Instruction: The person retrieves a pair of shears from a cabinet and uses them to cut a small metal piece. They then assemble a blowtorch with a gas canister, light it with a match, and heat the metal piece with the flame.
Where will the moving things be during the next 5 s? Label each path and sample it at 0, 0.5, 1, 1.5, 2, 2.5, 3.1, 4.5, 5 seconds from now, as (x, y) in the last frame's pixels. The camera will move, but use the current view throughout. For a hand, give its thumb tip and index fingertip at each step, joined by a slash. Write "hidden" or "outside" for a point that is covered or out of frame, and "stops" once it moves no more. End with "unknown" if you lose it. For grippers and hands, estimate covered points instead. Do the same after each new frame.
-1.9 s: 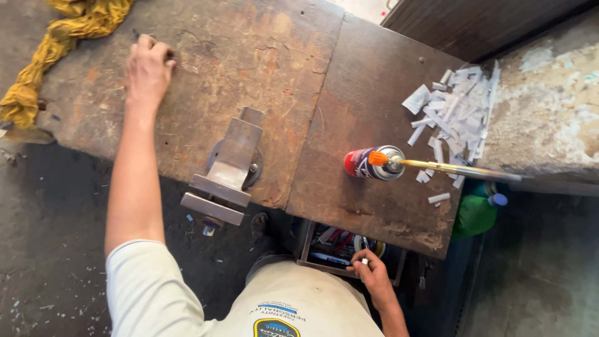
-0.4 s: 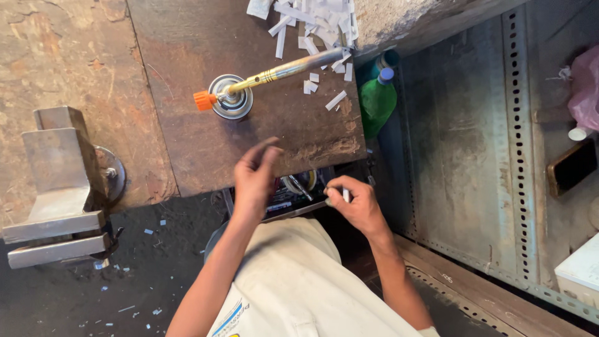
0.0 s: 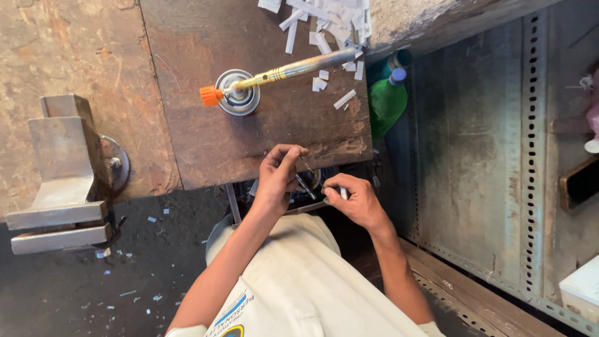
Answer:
thin metal wire piece with end fitting: (307, 166) (315, 152) (308, 137) (308, 122) (306, 113) (304, 102) stops
short white stick: (343, 193) (342, 166) (336, 151) (335, 136) (320, 110) (314, 157) (323, 137) hidden hidden
left hand: (296, 149)/(301, 153) (294, 133)/(291, 137) (298, 127)/(297, 124) (295, 116)/(295, 115) (292, 134)/(297, 138) (295, 144)/(289, 143) (294, 119)/(286, 113) (293, 146)/(305, 113) (290, 145)/(298, 128)
right hand: (326, 191)/(325, 189) (325, 168)/(324, 167) (319, 151)/(318, 149) (316, 135)/(315, 124) (302, 109)/(304, 94) (296, 134)/(292, 130) (319, 108)/(311, 103) (320, 147)/(334, 121) (322, 141)/(321, 121)

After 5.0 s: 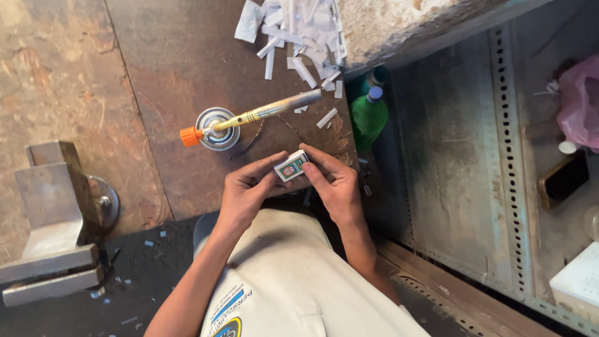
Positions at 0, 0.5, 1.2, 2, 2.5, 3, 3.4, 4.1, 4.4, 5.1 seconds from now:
green and white matchbox: (292, 167) (281, 176) (280, 184) (224, 50) (201, 57) (241, 65) (246, 226) (232, 235) (256, 205) (252, 194)
matchstick: hidden hidden hidden hidden hidden hidden hidden (269, 243) (288, 210) (356, 157)
left hand: (276, 173)/(282, 154) (263, 175)/(268, 163) (197, 170)/(203, 162) (191, 122)/(193, 131) (186, 121)/(195, 128) (192, 132)/(181, 121) (248, 224)/(256, 189) (232, 230)/(233, 219) (243, 216)/(245, 201) (248, 219)/(238, 212)
right hand: (306, 167)/(304, 147) (300, 171)/(302, 156) (291, 183)/(292, 173) (235, 68)/(241, 63) (213, 71)/(219, 68) (249, 80)/(256, 75) (264, 227)/(262, 213) (279, 249)/(276, 238) (294, 218)/(299, 212) (344, 156)/(357, 158)

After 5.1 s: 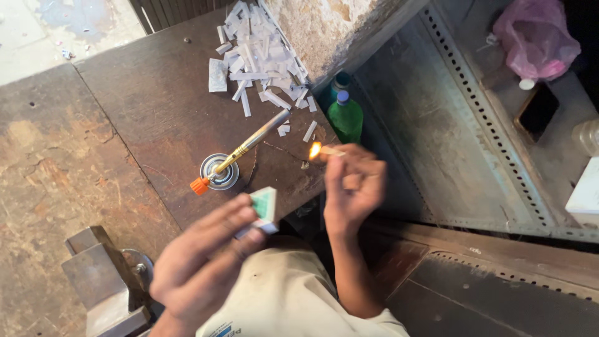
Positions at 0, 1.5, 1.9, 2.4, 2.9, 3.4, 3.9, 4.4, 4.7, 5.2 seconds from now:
green and white matchbox: (261, 210) (178, 179) stops
matchstick: (328, 153) (274, 161) stops
thin metal wire piece with end fitting: (286, 153) (299, 151) (326, 125) (322, 127) (321, 124) (321, 123) stops
left hand: (264, 229)/(254, 225) (165, 204)/(158, 194) (179, 187)/(175, 185) (189, 184)/(182, 182) (190, 184)/(187, 183) (192, 184)/(189, 182) (198, 186)/(192, 184) stops
right hand: (326, 156)/(336, 154) (306, 156)/(306, 147) (335, 148)/(337, 140) (333, 147)/(335, 139) (331, 143)/(335, 133) stops

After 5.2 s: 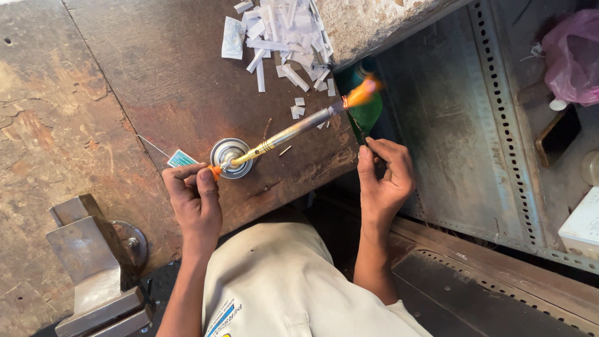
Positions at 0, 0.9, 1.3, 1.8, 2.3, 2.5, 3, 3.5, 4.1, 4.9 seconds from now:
thin metal wire piece with end fitting: (357, 125) (352, 115) (348, 113) (355, 114) (352, 117) (353, 121) (349, 120) (345, 114) (349, 117) (356, 131)
thin metal wire piece with end fitting: (267, 128) (267, 128) (267, 128) (265, 130) (267, 154) (269, 162) (268, 172) stops
left hand: (206, 173)/(199, 169) (204, 173)/(198, 168) (232, 203)/(226, 199) (257, 185)/(258, 155) (256, 179)/(252, 156) (260, 187)/(254, 167) (258, 196)/(250, 182) stops
right hand: (362, 149)/(369, 141) (358, 143)/(364, 134) (353, 137)/(359, 128) (356, 142)/(363, 133) (355, 146)/(362, 137) (354, 148)/(362, 139) (353, 138)/(362, 130) (349, 133)/(359, 128) (354, 138)/(364, 133) (370, 146)/(381, 145)

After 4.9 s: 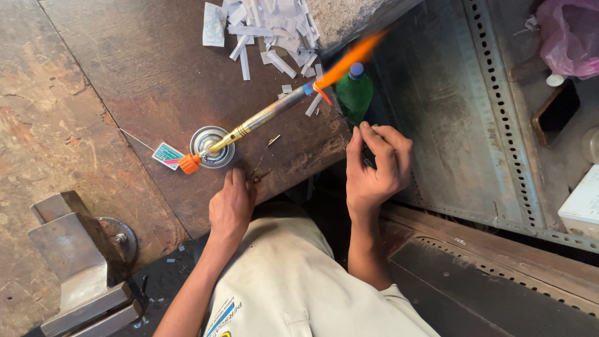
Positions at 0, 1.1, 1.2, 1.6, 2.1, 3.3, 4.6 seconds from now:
thin metal wire piece with end fitting: (339, 112) (325, 94) (326, 92) (325, 92) (323, 89) (334, 116) hidden
thin metal wire piece with end fitting: (259, 162) (258, 163) (259, 164) (257, 165) (258, 165) (261, 168) (328, 138)
left hand: (251, 184)/(239, 176) (249, 186)/(238, 176) (250, 186)/(239, 176) (250, 187)/(238, 178) (248, 187)/(237, 178) (253, 188)/(241, 181) (279, 192)/(262, 192)
right hand: (355, 128)/(364, 125) (332, 123)/(335, 115) (332, 122)/(333, 114) (329, 119)/(324, 115) (328, 116)/(321, 112) (341, 138)/(350, 130) (330, 148)/(326, 141)

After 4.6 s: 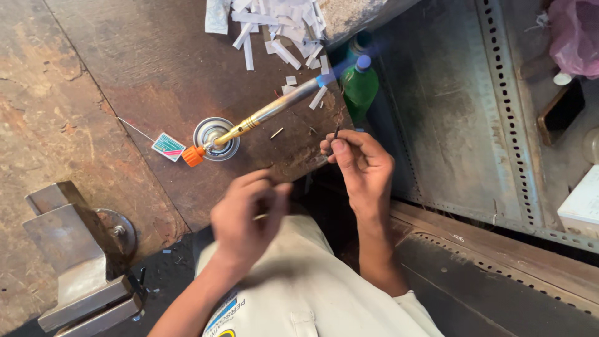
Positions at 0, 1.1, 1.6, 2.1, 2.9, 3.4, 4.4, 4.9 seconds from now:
thin metal wire piece with end fitting: (337, 132) (342, 114) (348, 116) (339, 102) (335, 94) (335, 99) (344, 107) (340, 99)
left hand: (286, 187)/(268, 187) (172, 158)/(156, 145) (164, 164)/(152, 148) (164, 163)/(154, 148) (163, 162)/(156, 149) (158, 162)/(151, 148) (152, 163)/(150, 147) (150, 164)/(149, 147)
right hand: (338, 143)/(334, 136) (350, 133)/(347, 123) (356, 135)/(352, 125) (348, 123)/(345, 113) (344, 112)/(337, 103) (343, 118)/(337, 109) (352, 129)/(350, 120) (349, 123)/(350, 113)

